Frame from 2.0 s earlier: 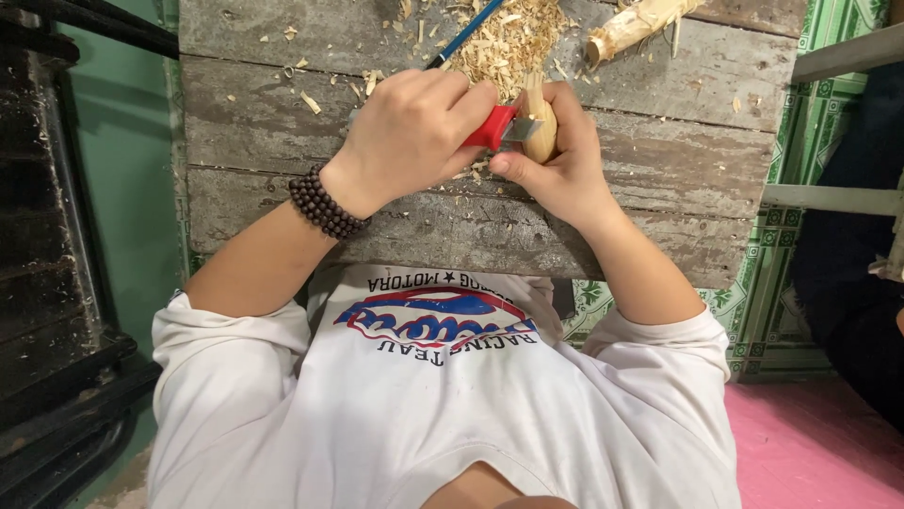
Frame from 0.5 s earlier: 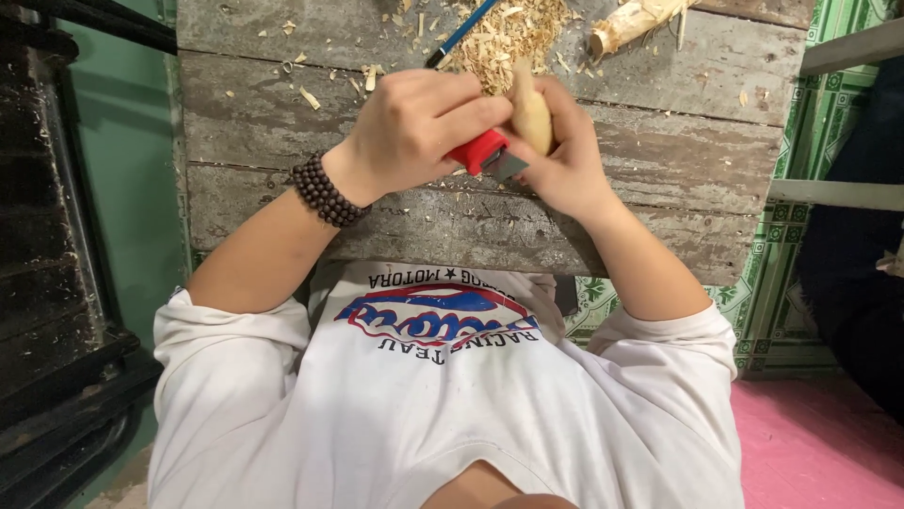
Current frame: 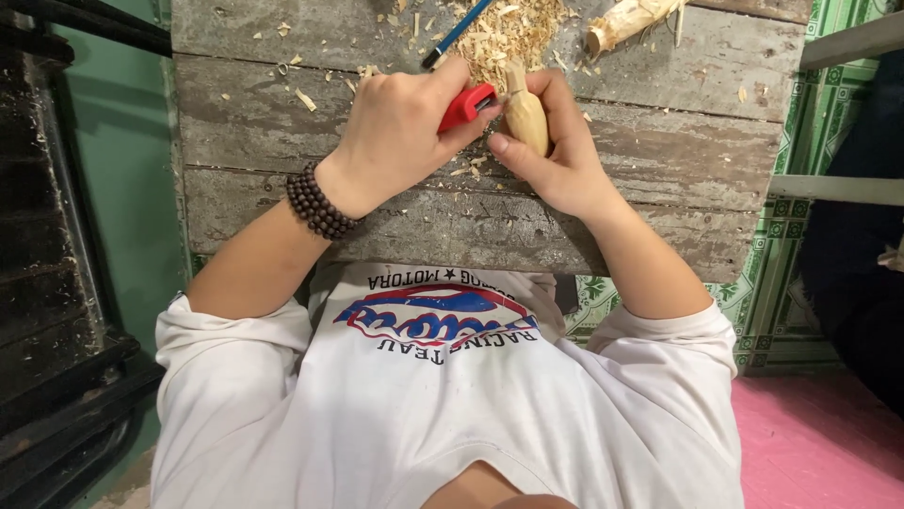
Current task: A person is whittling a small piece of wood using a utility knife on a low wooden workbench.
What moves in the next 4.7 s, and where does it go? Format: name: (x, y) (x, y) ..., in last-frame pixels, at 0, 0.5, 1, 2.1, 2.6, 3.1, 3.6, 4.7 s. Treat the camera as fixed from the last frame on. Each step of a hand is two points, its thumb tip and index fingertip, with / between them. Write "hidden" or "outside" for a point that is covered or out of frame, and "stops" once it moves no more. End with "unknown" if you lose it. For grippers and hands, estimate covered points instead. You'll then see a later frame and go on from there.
red utility knife: (463, 109) (456, 120) (460, 124) (454, 122) (462, 135) (463, 134) (456, 124) (466, 133)
left hand: (490, 107)/(454, 92) (485, 141)/(466, 145) (492, 146)/(474, 145) (486, 144)/(466, 152) (483, 162)/(461, 172) (488, 160)/(466, 169) (488, 146)/(463, 155) (484, 164)/(463, 175)
right hand: (497, 144)/(513, 92) (488, 154)/(508, 108) (482, 159)/(515, 110) (486, 146)/(520, 101) (484, 149)/(516, 101) (484, 149)/(518, 102) (490, 149)/(513, 108) (483, 159)/(500, 120)

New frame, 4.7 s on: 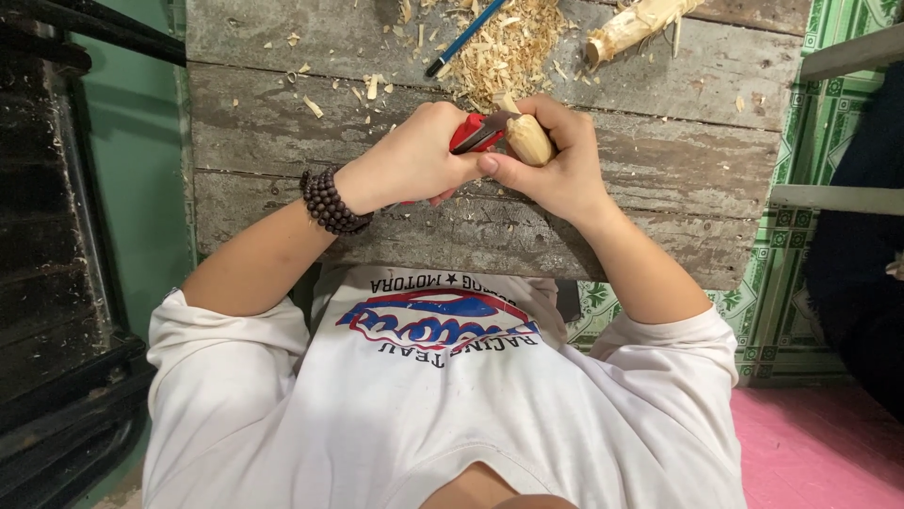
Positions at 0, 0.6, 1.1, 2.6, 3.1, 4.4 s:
red utility knife: (469, 137) (469, 137) (474, 132) (469, 122) (477, 107) (470, 101)
small bottle-shaped wood carving: (525, 134) (524, 131) (543, 126) (536, 115) (520, 112) (521, 110)
left hand: (486, 167)/(465, 178) (481, 162)/(466, 159) (474, 134)/(467, 116) (473, 93)/(456, 92) (455, 78)/(456, 72) (446, 62)/(451, 43)
right hand: (485, 162)/(502, 124) (486, 148)/(501, 128) (492, 171)/(520, 123) (482, 154)/(518, 102) (478, 135)/(505, 95) (499, 124)/(518, 84)

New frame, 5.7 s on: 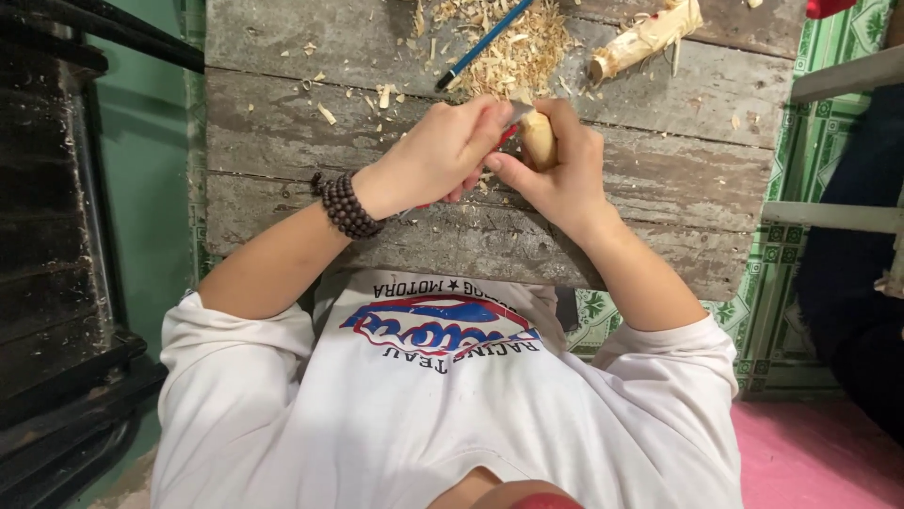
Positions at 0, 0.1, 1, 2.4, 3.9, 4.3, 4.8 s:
red utility knife: (500, 137) (504, 136) (503, 130) (483, 120) (460, 99) (430, 72) (482, 128)
small bottle-shaped wood carving: (535, 133) (538, 132) (539, 131) (545, 113) (538, 121) (525, 121) (540, 121)
left hand: (503, 116)/(497, 148) (505, 119)/(492, 152) (497, 108)/(490, 146) (510, 129)/(500, 107) (479, 97)/(462, 75) (473, 61)/(469, 50) (477, 118)/(482, 93)
right hand: (493, 157)/(530, 109) (491, 155)/(529, 113) (499, 150)/(533, 113) (503, 150)/(535, 78) (502, 147)/(514, 125) (499, 144)/(508, 115) (505, 156)/(515, 116)

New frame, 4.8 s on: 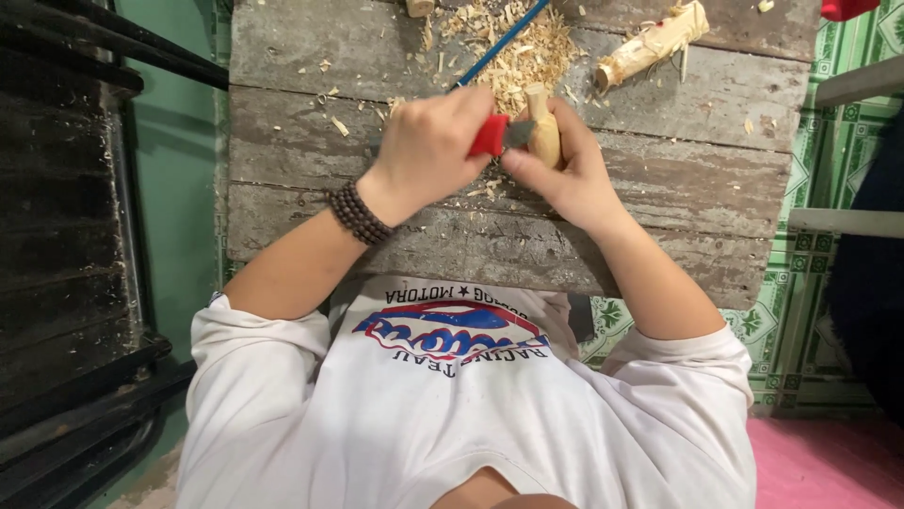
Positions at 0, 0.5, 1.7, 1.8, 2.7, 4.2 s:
red utility knife: (486, 137) (497, 138) (497, 120) (502, 122) (496, 123) (494, 124)
left hand: (481, 128)/(486, 104) (482, 132)/(481, 111) (498, 132)/(496, 99) (497, 137)/(508, 89) (503, 137)/(496, 93) (500, 135)/(487, 98)
right hand: (509, 164)/(519, 125) (492, 165)/(521, 119) (523, 142)/(532, 111) (517, 149)/(537, 112) (514, 142)/(529, 112) (508, 139)/(526, 122)

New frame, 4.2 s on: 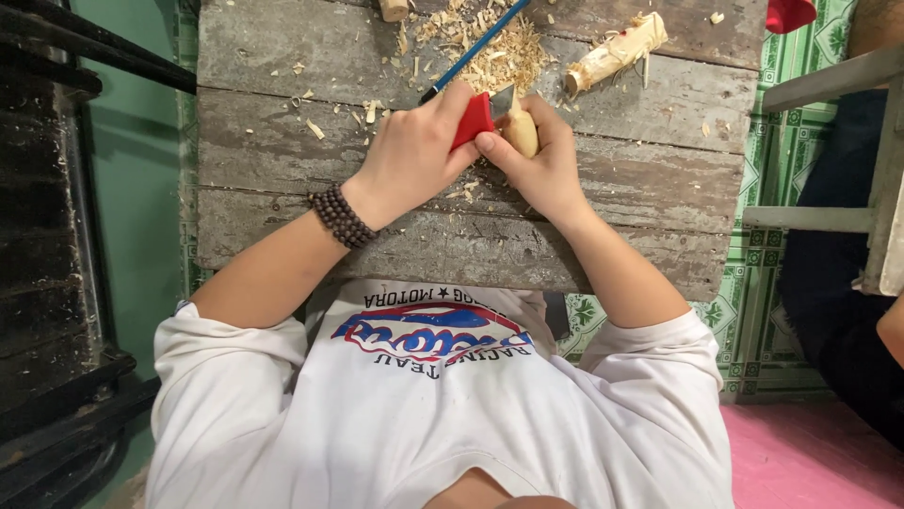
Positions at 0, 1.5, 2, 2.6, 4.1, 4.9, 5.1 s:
red utility knife: (470, 123) (472, 129) (475, 138) (475, 138) (488, 136) (477, 117) (454, 104)
small bottle-shaped wood carving: (520, 127) (526, 149) (523, 146) (527, 137) (527, 131) (524, 131) (527, 115)
left hand: (476, 134)/(463, 97) (489, 134)/(483, 153) (490, 140)/(482, 155) (491, 141)/(488, 162) (476, 150)/(477, 108) (445, 105)/(452, 91) (451, 105)/(443, 76)
right hand: (484, 138)/(501, 121) (559, 111)/(504, 152) (558, 115)/(506, 150) (568, 110)/(511, 115) (480, 140)/(514, 141) (488, 140)/(500, 129) (511, 127)/(508, 119)

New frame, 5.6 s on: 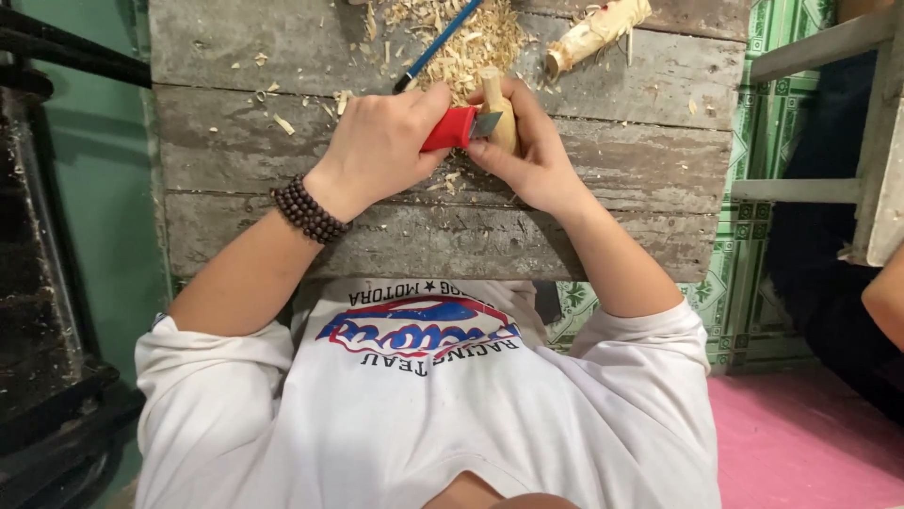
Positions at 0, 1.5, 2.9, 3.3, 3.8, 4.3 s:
left hand: (439, 135)/(435, 98) (425, 110)/(430, 82) (464, 126)/(450, 135) (468, 137)/(453, 151) (464, 148)/(446, 164) (469, 144)/(463, 108)

